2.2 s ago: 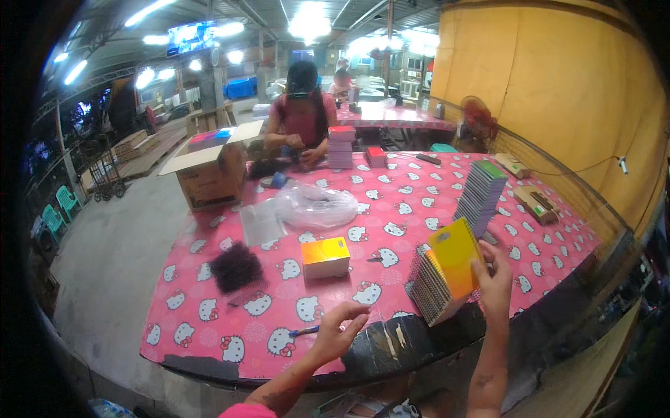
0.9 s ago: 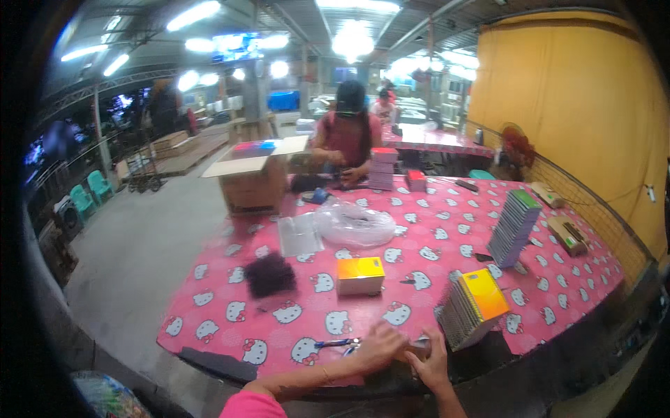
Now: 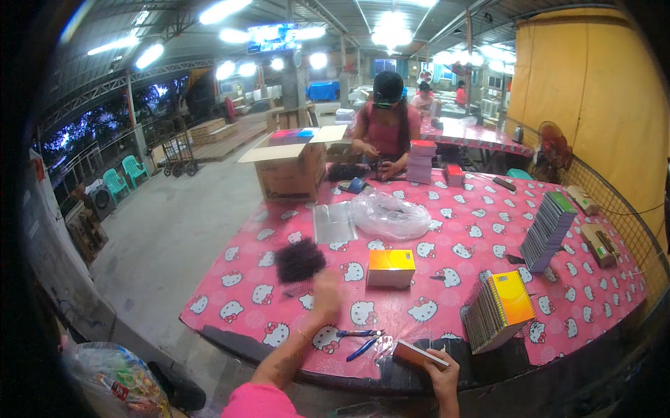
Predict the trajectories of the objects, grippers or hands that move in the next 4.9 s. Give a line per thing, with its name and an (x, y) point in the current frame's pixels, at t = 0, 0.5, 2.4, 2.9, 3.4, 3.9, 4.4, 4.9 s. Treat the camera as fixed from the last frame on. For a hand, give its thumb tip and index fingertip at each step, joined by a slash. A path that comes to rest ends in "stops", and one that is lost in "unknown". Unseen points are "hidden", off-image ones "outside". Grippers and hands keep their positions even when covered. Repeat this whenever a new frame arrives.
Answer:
left hand: (344, 292)/(340, 278) (310, 286)/(306, 280) unknown

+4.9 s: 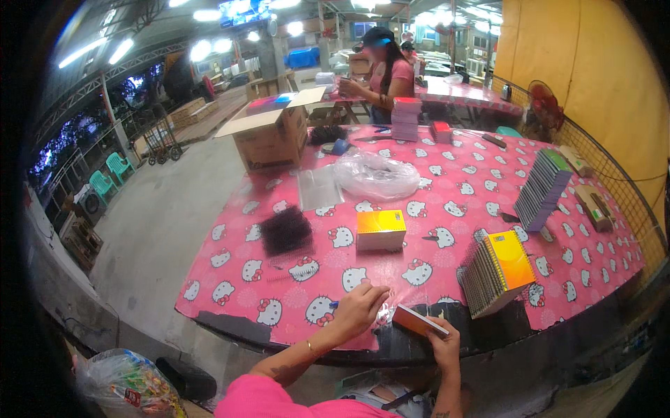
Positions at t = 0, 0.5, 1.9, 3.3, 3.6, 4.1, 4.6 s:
yellow-orange notebook: (419, 323) (422, 319) (422, 326) (429, 331) (432, 330) (421, 323) (436, 315)
black spiral binding coil: (381, 300) (389, 303) (411, 306) hidden hidden hidden hidden
left hand: (386, 297)/(386, 289) (394, 306)/(396, 297) (408, 317)/(413, 294) (419, 363)/(437, 327) (426, 355)/(438, 319) (429, 363)/(441, 320) (441, 366)/(453, 324)
right hand: (425, 329)/(426, 320) (431, 324)/(433, 313) (429, 332)/(431, 321) (422, 336)/(424, 325) (432, 333)/(434, 323) (427, 334)/(433, 319) (441, 328)/(453, 310)

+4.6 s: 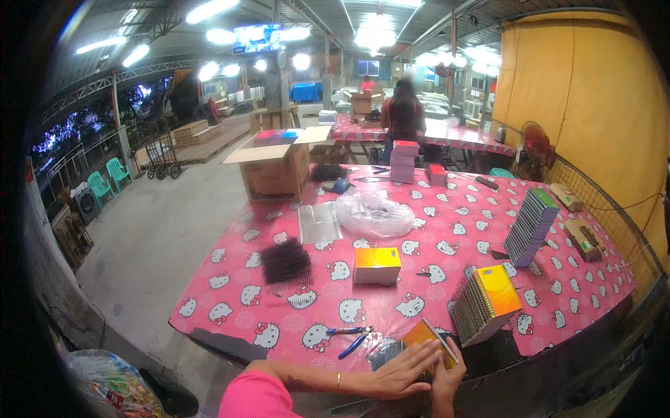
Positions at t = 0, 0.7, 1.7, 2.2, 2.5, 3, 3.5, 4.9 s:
yellow-orange notebook: (428, 342) (411, 347) (403, 345) (401, 345) (402, 343) (405, 343) (405, 346) (496, 286)
blue-handled pliers: (354, 336) (354, 336) (354, 336) (354, 336) (360, 331) (384, 341) (388, 346) (342, 327)
left hand: (434, 388)/(444, 349) (404, 343)/(408, 332) (398, 339)/(403, 333) (396, 337)/(400, 326) (362, 355)/(360, 331) (371, 349)/(378, 354) (378, 344)/(389, 349) (502, 303)/(502, 284)
right hand: (433, 354)/(444, 338) (419, 349)/(421, 340) (408, 342)/(412, 338) (406, 342)/(411, 337) (404, 340)/(410, 335) (408, 339)/(412, 333) (406, 339)/(409, 337) (511, 282)/(514, 269)

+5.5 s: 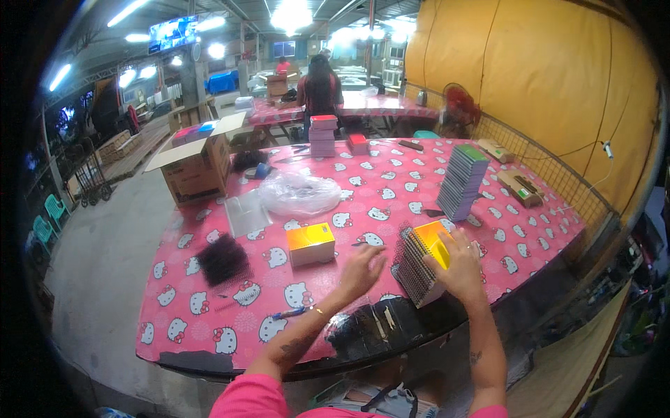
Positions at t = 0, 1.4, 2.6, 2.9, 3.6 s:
yellow-orange notebook: (310, 236) (371, 317) (369, 321) stops
left hand: (385, 258)/(385, 247) (358, 319)/(366, 300) (341, 317)/(342, 307) (338, 314)/(339, 309) (348, 319)/(350, 310)
right hand: (429, 259)/(444, 231) (373, 321)/(382, 310) (378, 326)/(376, 317) stops

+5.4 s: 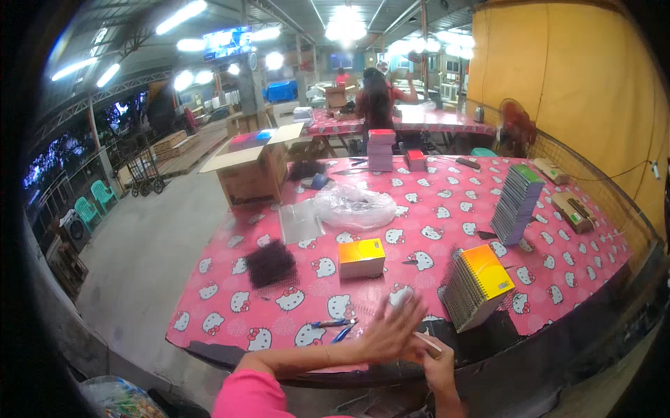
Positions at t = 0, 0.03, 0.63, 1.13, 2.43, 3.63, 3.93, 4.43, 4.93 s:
yellow-orange notebook: (421, 346) (417, 349) (421, 335) (410, 331) (399, 336) (398, 336) (395, 337) (394, 344) (403, 341)
blue-handled pliers: (337, 328) (337, 328) (337, 328) (337, 328) (337, 328) (375, 341) (368, 334) (334, 321) (334, 321)
left hand: (419, 361)/(425, 321) (421, 351)/(424, 311) (416, 374)/(427, 337) (431, 365)/(439, 322) (390, 334)/(395, 329) (371, 336)/(383, 344) (372, 344)/(376, 331) (386, 333)/(392, 324) (385, 327)/(389, 317)
right hand: (417, 347)/(418, 334) (416, 348)/(417, 334) (420, 346)/(424, 331) (419, 345)/(422, 328) (408, 335)/(409, 328) (405, 334)/(407, 328) (404, 333)/(408, 326) (405, 341)/(405, 332) (416, 333)/(417, 323)

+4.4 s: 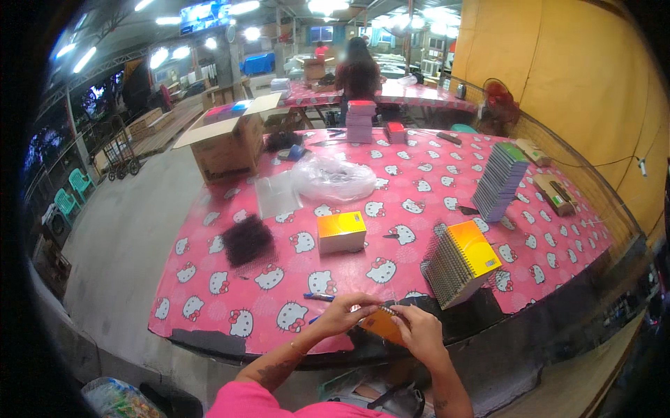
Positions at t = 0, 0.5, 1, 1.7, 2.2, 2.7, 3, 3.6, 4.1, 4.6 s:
yellow-orange notebook: (384, 324) (394, 321) (473, 244) (482, 246) (477, 242) stops
yellow-orange notebook: (341, 224) (341, 224) (341, 224) (341, 224) (341, 224) (339, 223) (391, 291) (396, 323) stops
black spiral binding coil: hidden hidden hidden hidden hidden hidden hidden (259, 257) (358, 309) (363, 309)
left hand: (374, 311)/(381, 302) (374, 305)/(377, 294) (355, 295)/(357, 288) (473, 228)/(471, 213) (467, 220)/(456, 221) (344, 238)/(346, 227) (378, 289)/(386, 278) (268, 254)/(266, 251) (363, 314)/(364, 305) (367, 313)/(369, 304)
right hand: (395, 319)/(394, 310) (407, 312)/(407, 302) (486, 228)/(489, 226) (480, 270)/(485, 259) (470, 254)/(470, 248) (443, 274)/(450, 263) (401, 309)/(411, 294) (402, 327)/(409, 316) (401, 325)/(403, 318) (401, 327)/(401, 320)

